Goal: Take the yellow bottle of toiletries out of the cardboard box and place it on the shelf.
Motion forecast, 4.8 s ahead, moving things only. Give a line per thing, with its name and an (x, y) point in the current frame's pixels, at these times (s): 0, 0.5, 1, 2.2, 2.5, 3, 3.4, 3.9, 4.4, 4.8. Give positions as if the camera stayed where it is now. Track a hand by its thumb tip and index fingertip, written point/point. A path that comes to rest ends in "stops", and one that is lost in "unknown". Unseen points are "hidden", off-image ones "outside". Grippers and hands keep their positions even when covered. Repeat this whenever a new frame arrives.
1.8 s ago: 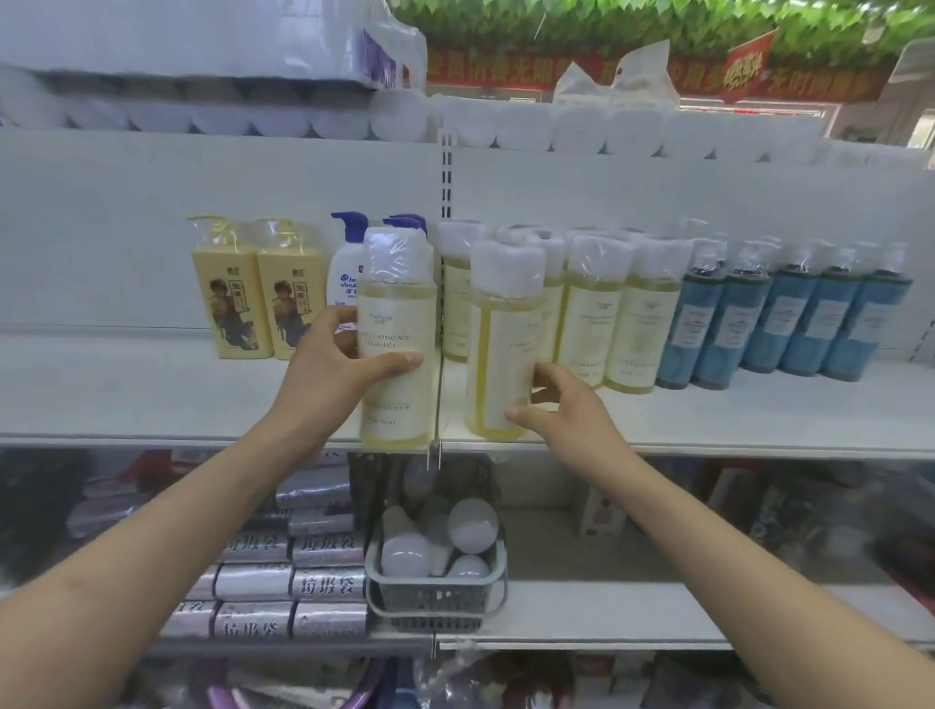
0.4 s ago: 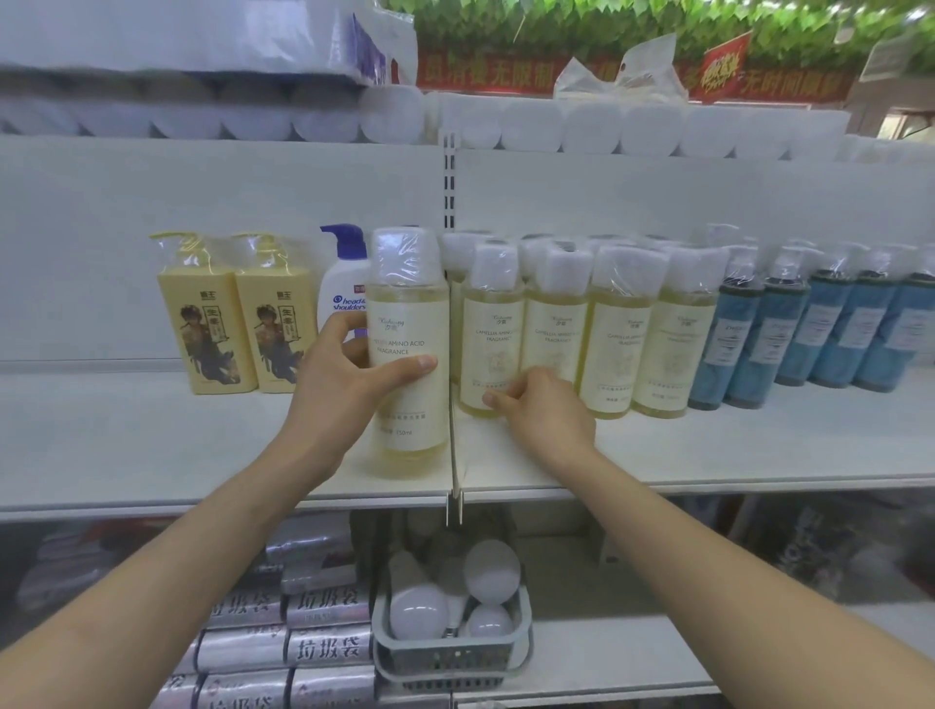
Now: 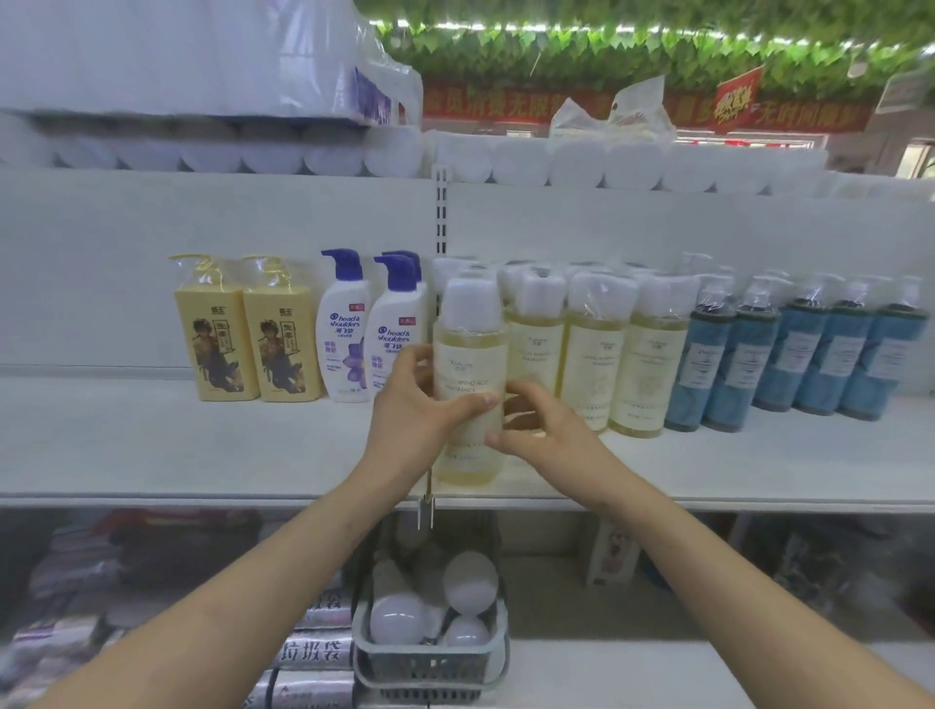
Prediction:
yellow bottle with white cap: (470, 380) (491, 384) (493, 376) (589, 463) stops
yellow bottle with white cap: (476, 319) (480, 277) (480, 277) hidden hidden hidden hidden hidden hidden hidden
left hand: (496, 398)/(446, 352) (476, 435)/(451, 376) (491, 437)/(459, 380) outside/(608, 668) outside outside outside outside outside outside
right hand: (488, 434)/(493, 390) (487, 450)/(506, 403) (496, 437)/(501, 390) outside/(679, 678) outside outside outside outside outside outside

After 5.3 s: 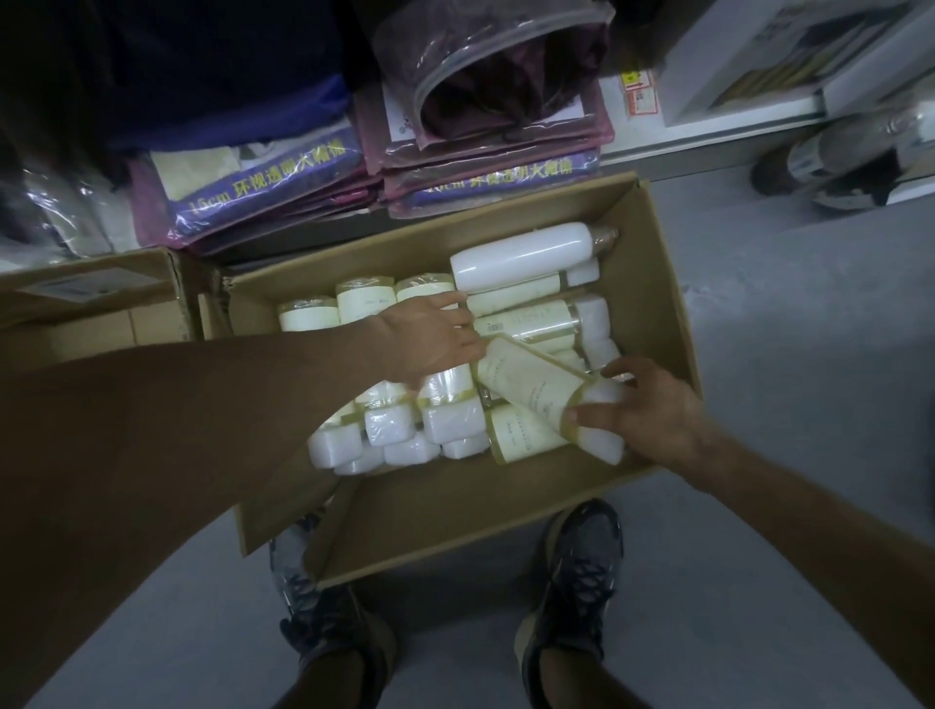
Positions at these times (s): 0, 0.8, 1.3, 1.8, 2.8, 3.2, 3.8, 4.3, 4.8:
yellow bottle with white cap: (441, 365) (436, 365) (371, 314) (270, 368) hidden hidden hidden hidden hidden
yellow bottle with white cap: (552, 395) (550, 344) (476, 322) (462, 346) hidden hidden hidden hidden hidden
left hand: (416, 388)/(477, 341) (413, 392)/(457, 347) (401, 367)/(373, 291) (362, 351)/(320, 319) unknown
right hand: (566, 409)/(600, 364) (556, 374)/(593, 326) (476, 367)/(504, 304) (458, 375)/(504, 322) unknown

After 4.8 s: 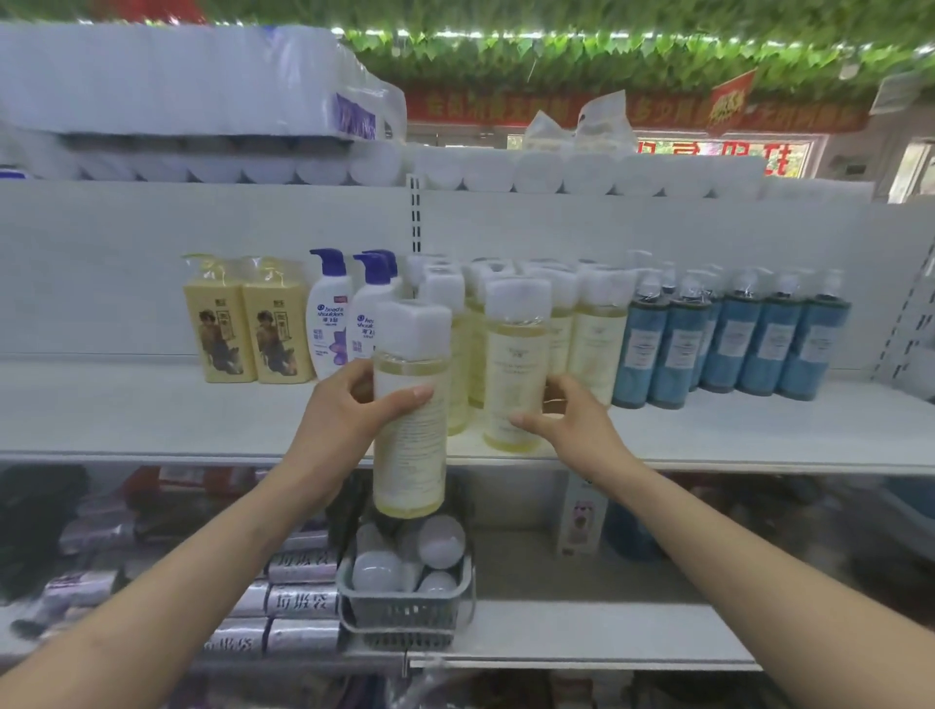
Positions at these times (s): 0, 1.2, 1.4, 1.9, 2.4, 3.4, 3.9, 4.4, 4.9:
yellow bottle with white cap: (411, 411) (557, 384) (605, 372) (594, 364) (580, 365) (582, 366) (573, 361) stops
yellow bottle with white cap: (516, 365) (489, 347) stops
left hand: (424, 388)/(410, 367) (567, 356)/(553, 336) (597, 351)/(566, 323) (534, 434)/(543, 398) (530, 452)/(556, 398) (566, 411)/(542, 362) (553, 402)/(553, 349) (533, 405)/(548, 346) (545, 419)/(547, 350)
right hand: (512, 413)/(530, 382) (532, 440)/(539, 379) (559, 418)/(600, 366) (573, 404)/(602, 368) (580, 426)/(587, 373) (574, 427)/(591, 378) (575, 413)/(577, 372) (566, 408)/(567, 375) (550, 408)/(569, 360)

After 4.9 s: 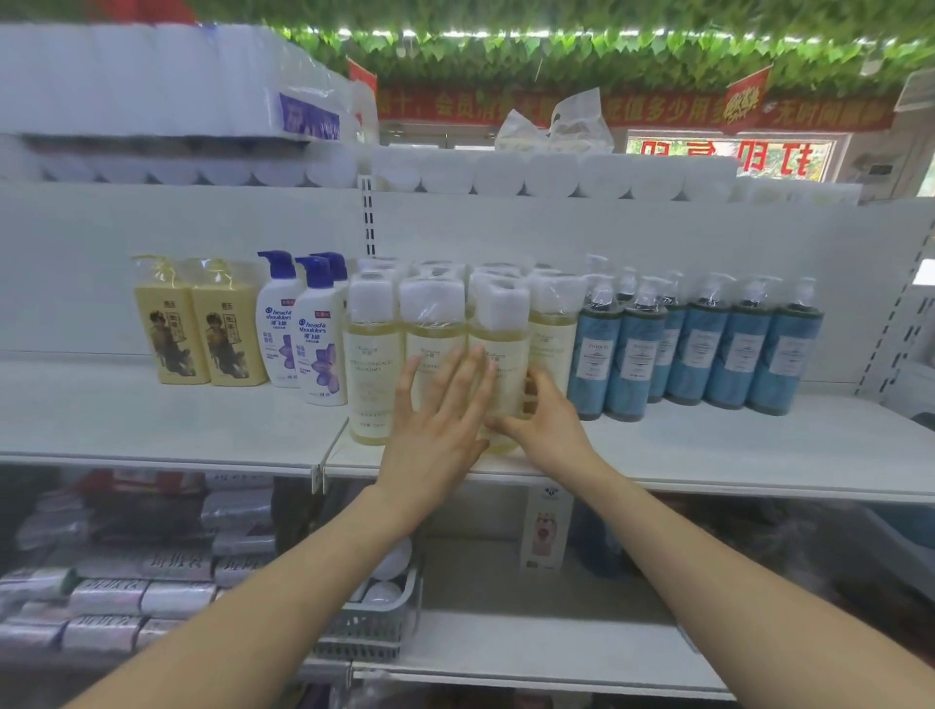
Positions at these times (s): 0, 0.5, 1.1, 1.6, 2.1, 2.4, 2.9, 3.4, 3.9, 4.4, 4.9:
left hand: (480, 430)/(479, 359) (498, 465)/(491, 384) outside/(461, 634) outside outside outside outside outside outside outside outside
right hand: (483, 419)/(509, 369) (513, 424)/(526, 382) outside/(516, 671) outside outside outside outside outside outside outside outside

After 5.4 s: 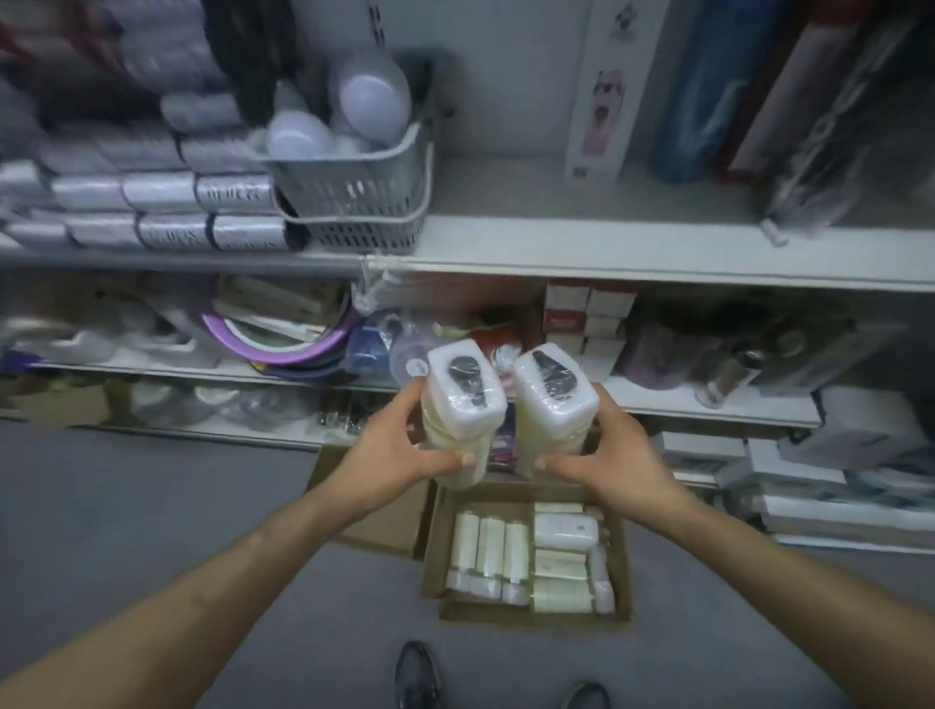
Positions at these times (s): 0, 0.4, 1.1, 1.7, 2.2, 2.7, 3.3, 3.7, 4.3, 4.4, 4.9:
yellow bottle with white cap: (460, 414) hidden hidden hidden hidden hidden hidden hidden outside outside outside
yellow bottle with white cap: (552, 411) (763, 106) outside outside outside outside stops
left hand: (470, 461)/(456, 385) (553, 184)/(487, 82) outside outside outside outside unknown
right hand: (534, 466)/(554, 386) (693, 224)/(738, 71) outside outside outside outside outside outside outside outside outside

